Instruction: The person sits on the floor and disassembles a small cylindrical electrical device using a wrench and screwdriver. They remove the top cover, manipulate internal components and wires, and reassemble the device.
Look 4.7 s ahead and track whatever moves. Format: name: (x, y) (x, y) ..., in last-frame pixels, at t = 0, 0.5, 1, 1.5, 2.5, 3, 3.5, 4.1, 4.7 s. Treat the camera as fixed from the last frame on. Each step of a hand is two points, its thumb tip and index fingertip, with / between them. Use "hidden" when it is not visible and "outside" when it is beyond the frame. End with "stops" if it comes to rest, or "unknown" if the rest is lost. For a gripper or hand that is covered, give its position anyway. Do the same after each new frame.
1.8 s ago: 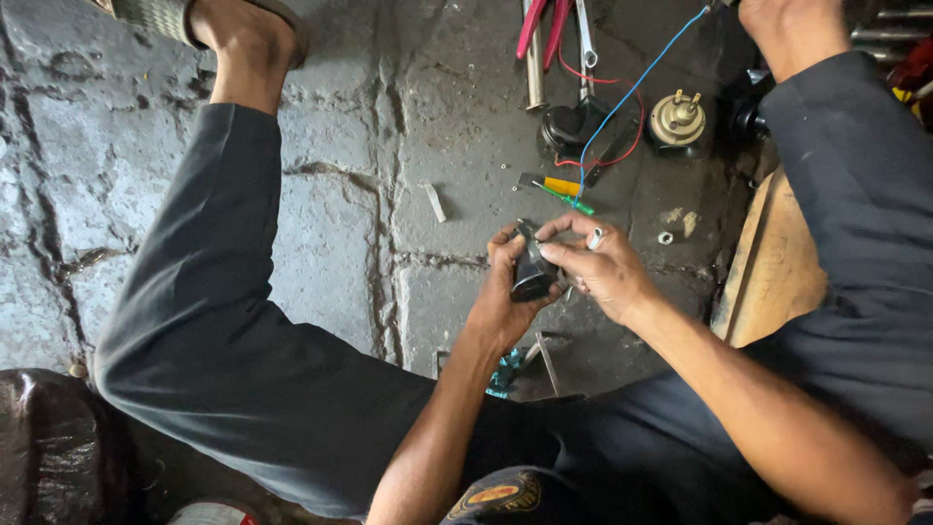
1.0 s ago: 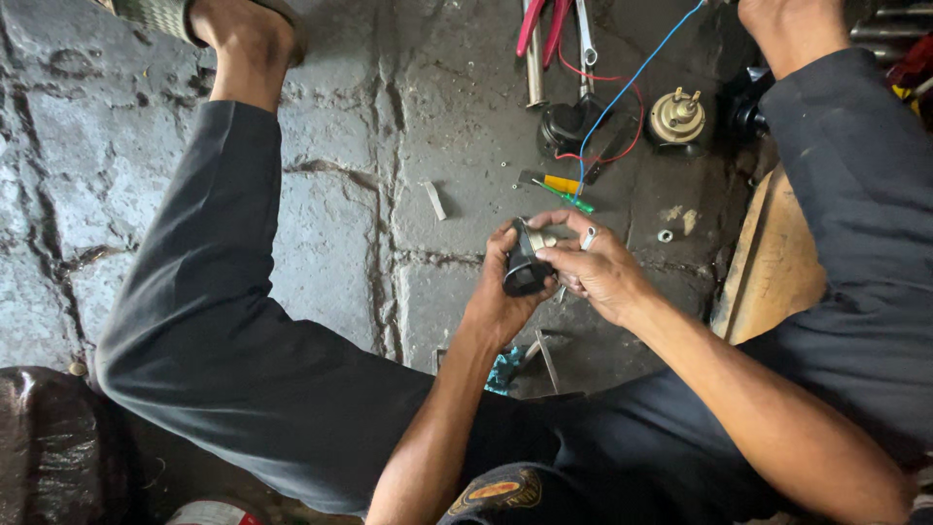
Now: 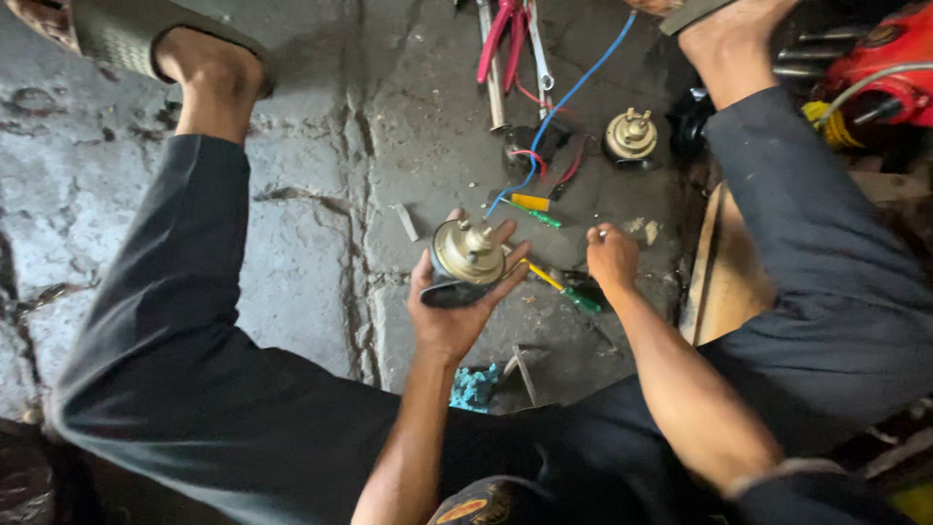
brass horn body: (468, 251) (466, 288) (450, 293) (445, 274) hidden hidden hidden (485, 257) hidden
black plastic horn cover: (453, 290) (438, 337) (427, 343) (464, 326) (481, 274) (467, 265) (473, 265) (474, 248) (489, 256)
small silver wrench: (599, 232) (613, 211) (631, 209) (518, 200) (532, 243) (505, 276) (471, 230) stops
small green screwdriver: (536, 214) (536, 214) (536, 214) (536, 214) (536, 214) (536, 214) (521, 209) (538, 248) (524, 276)
blue wire: (548, 120) (559, 124) (543, 121) (507, 119) (538, 122) (542, 127) (546, 128) (544, 114) (542, 122)
left hand: (427, 248)/(461, 211) (421, 293)/(460, 239) (407, 294)/(447, 229) (406, 281)/(419, 241) (425, 247)/(414, 235) (475, 249)/(471, 235) (478, 251)/(473, 238) (493, 249)/(478, 224) (504, 265)/(498, 229)
right hand: (579, 214)/(586, 219) (582, 204)/(602, 204) (607, 197)/(625, 196) (500, 198)/(505, 194) (498, 266)/(487, 235) (485, 229)/(475, 225) (510, 207)/(521, 193) (531, 257)/(539, 258) (537, 273)/(523, 305)

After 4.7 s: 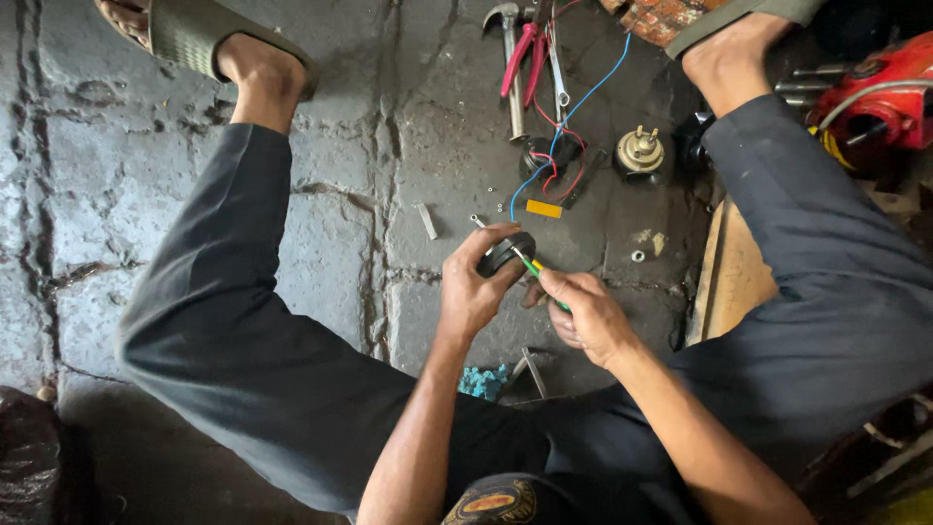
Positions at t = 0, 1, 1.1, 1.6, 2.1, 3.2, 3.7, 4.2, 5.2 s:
black plastic horn cover: (504, 255) (501, 251) (501, 250) (500, 252) (492, 247) (472, 236) (445, 226) (507, 262) (514, 261)
small green screwdriver: (538, 273) (537, 263) (534, 260) (539, 262) (520, 253) (511, 236) (540, 234) hidden hidden
blue wire: (560, 130) (555, 131) (555, 131) (555, 131) (555, 131) (555, 131) (537, 126) (558, 115) (548, 110)
left hand: (517, 265)/(513, 230) (520, 254)/(505, 225) (521, 255)/(504, 229) (516, 253)/(494, 233) (503, 245)/(485, 227) (492, 227)/(478, 207) (465, 218)/(447, 197) (518, 267)/(511, 205) (509, 255)/(475, 213)
right hand: (549, 273)/(534, 305) (553, 260)/(543, 281) (545, 268)/(546, 272) (540, 266)/(551, 261) (516, 259)/(522, 252) (502, 228)/(506, 229) (520, 220)/(537, 204) (543, 192)/(490, 184) (527, 198)/(478, 190)

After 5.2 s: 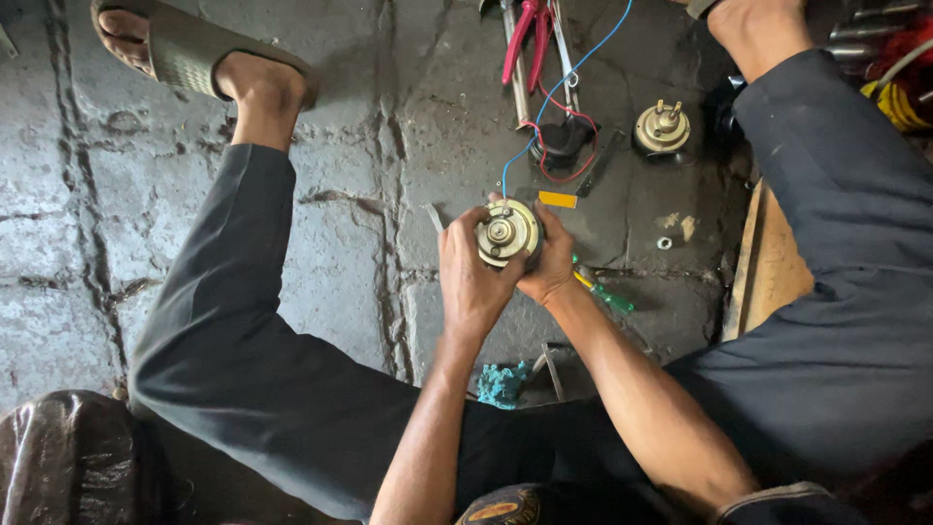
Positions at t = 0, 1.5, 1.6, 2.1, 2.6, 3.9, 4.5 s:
brass horn body: (506, 233) (455, 221) (455, 222) (468, 216) (479, 223) (471, 209) (445, 229)
black plastic horn cover: (528, 255) (491, 273) (481, 269) (415, 242) stops
round diaphragm disc: hidden (447, 212) (445, 212) (464, 211) (479, 227) (532, 236) (500, 198)
left hand: (522, 250)/(482, 209) (416, 219)/(440, 193) (418, 219)/(443, 192) (442, 211)/(457, 182) (465, 216)/(482, 190) (433, 213)/(458, 182) (405, 223)/(431, 201)
right hand: (538, 189)/(487, 183) (483, 202)/(459, 212) (455, 214)/(442, 218) (478, 244)/(486, 164) (484, 251)/(487, 182) (567, 262)/(546, 173) (486, 213)/(501, 166)

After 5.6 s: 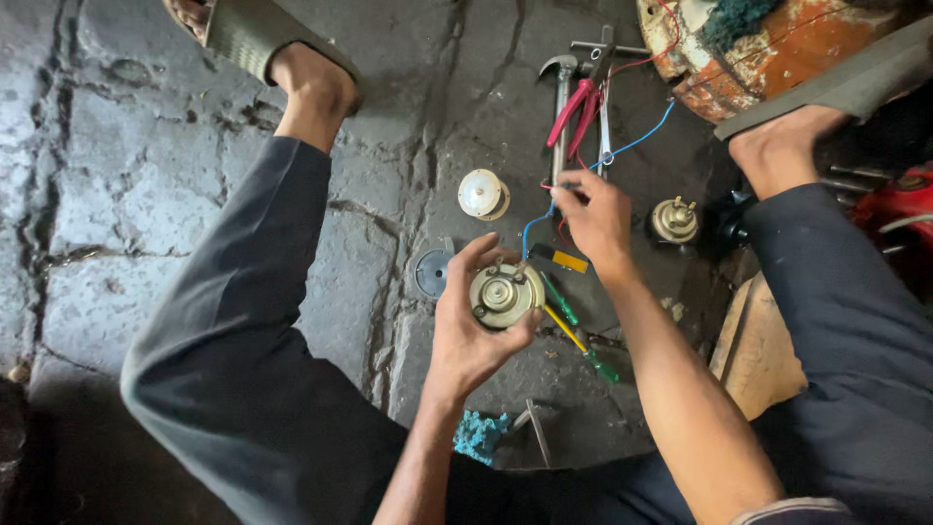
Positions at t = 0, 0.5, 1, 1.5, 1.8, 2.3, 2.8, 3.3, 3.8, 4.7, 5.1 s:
brass horn body: (504, 295) (524, 301) (530, 306) (531, 307) (531, 311) (530, 313) (531, 313) (514, 302) (515, 305) (511, 314) (519, 315)
red wire: (571, 160) (608, 194) (602, 197) (597, 193) (598, 193) (600, 193) (605, 188) (588, 217) (617, 220) (615, 231) (625, 228)
blue wire: (596, 163) (599, 153) (610, 161) (611, 165) (613, 165) (620, 171) (626, 176) (617, 192) (645, 226) (656, 239) (658, 240)
left hand: (535, 315)/(491, 238) (549, 316)/(507, 240) (552, 324)/(513, 235) (554, 327)/(512, 242) (557, 331)/(533, 275) (564, 333)/(502, 265) (565, 330)/(500, 275) (481, 265)/(523, 260) (458, 274)/(555, 293) (461, 274)/(537, 307) (459, 276)/(541, 308)
right hand: (554, 187)/(560, 175) (597, 282)/(580, 275) (573, 280)/(556, 269) (574, 276)/(558, 264) (571, 276)/(554, 267) (580, 279)/(560, 271) (582, 269)/(564, 264) (655, 275)/(637, 264) (598, 315)/(601, 304) (592, 331)/(578, 321) (600, 328)/(583, 321)

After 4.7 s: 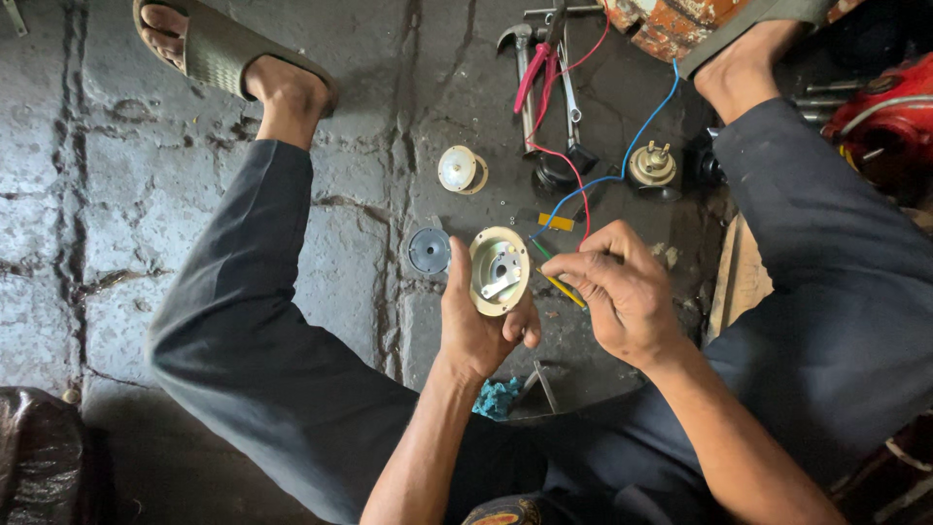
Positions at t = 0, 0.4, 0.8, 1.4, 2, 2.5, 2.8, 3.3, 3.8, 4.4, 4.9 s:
brass horn body: (497, 271) (505, 272) (510, 271) (516, 261) (528, 261) (531, 262) (531, 264) (546, 271) (559, 282) stops
red wire: (574, 169) (586, 167) (570, 170) (581, 177) (566, 191) (574, 190) (573, 190) (571, 195) (555, 204) (561, 200) (564, 200)
blue wire: (621, 175) (624, 176) (616, 174) (588, 150) (580, 147) (584, 149) (580, 148) (578, 139) (581, 142) (586, 145) (586, 148)
left hand: (445, 241)/(520, 261) (444, 244)/(525, 262) (441, 246)/(529, 264) (437, 248)/(540, 253) (455, 257)/(547, 246) (462, 259)/(541, 240) (465, 260)/(541, 237) (490, 286)/(541, 241) (532, 331)/(540, 247) stops
right hand: (571, 270)/(554, 262) (580, 269)/(562, 262) (582, 269)/(566, 261) (595, 250)/(601, 241) (573, 265)/(581, 251) (561, 274)/(570, 261) (560, 275)/(569, 262) (601, 269)/(611, 263) (616, 289)/(625, 280) (614, 272)/(625, 263) (609, 276)/(621, 268)

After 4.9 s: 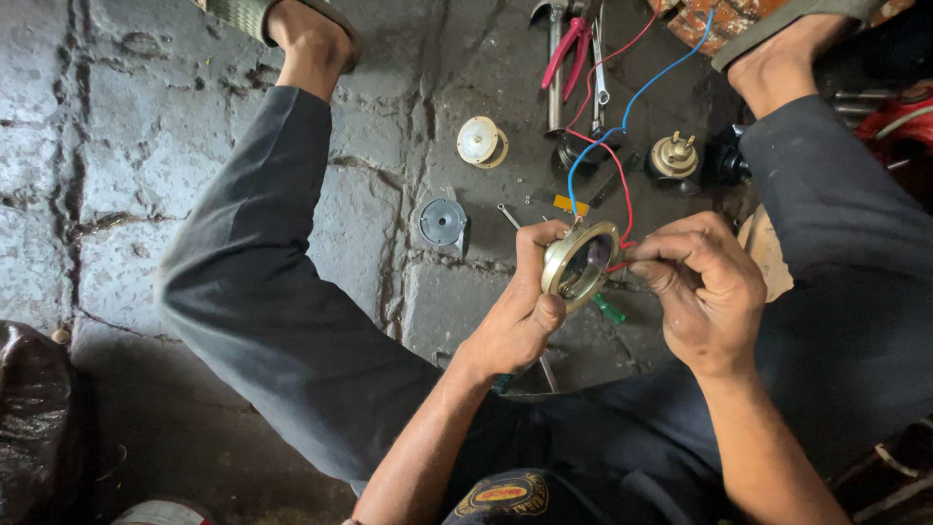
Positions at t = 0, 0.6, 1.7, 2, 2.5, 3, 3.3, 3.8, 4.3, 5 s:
brass horn body: (580, 265) (572, 273) (615, 339) (618, 350) (618, 357) (618, 348) (625, 355) (629, 359) (629, 370) (624, 385)
red wire: (617, 163) (637, 169) stops
blue wire: (624, 124) (629, 130) (676, 173) (674, 176) (659, 171) (675, 172) (661, 176) (674, 180) (680, 182) (683, 177)
left hand: (550, 309)/(562, 230) (514, 284)/(572, 241) (551, 292)/(621, 320) (548, 292)/(620, 308) (548, 290)/(624, 315) (570, 320)/(610, 320) (597, 361)/(619, 317) (613, 413)/(622, 328) (627, 454)/(624, 327) (627, 511)/(604, 345)
right hand: (629, 260)/(642, 252) (705, 226)/(726, 207) (584, 385)/(617, 341) (590, 416)/(615, 353) (581, 433)/(610, 365) (607, 422)/(634, 333) (678, 424)/(700, 325) (686, 410)/(704, 320) (691, 404)/(709, 322) (680, 404)/(696, 329)

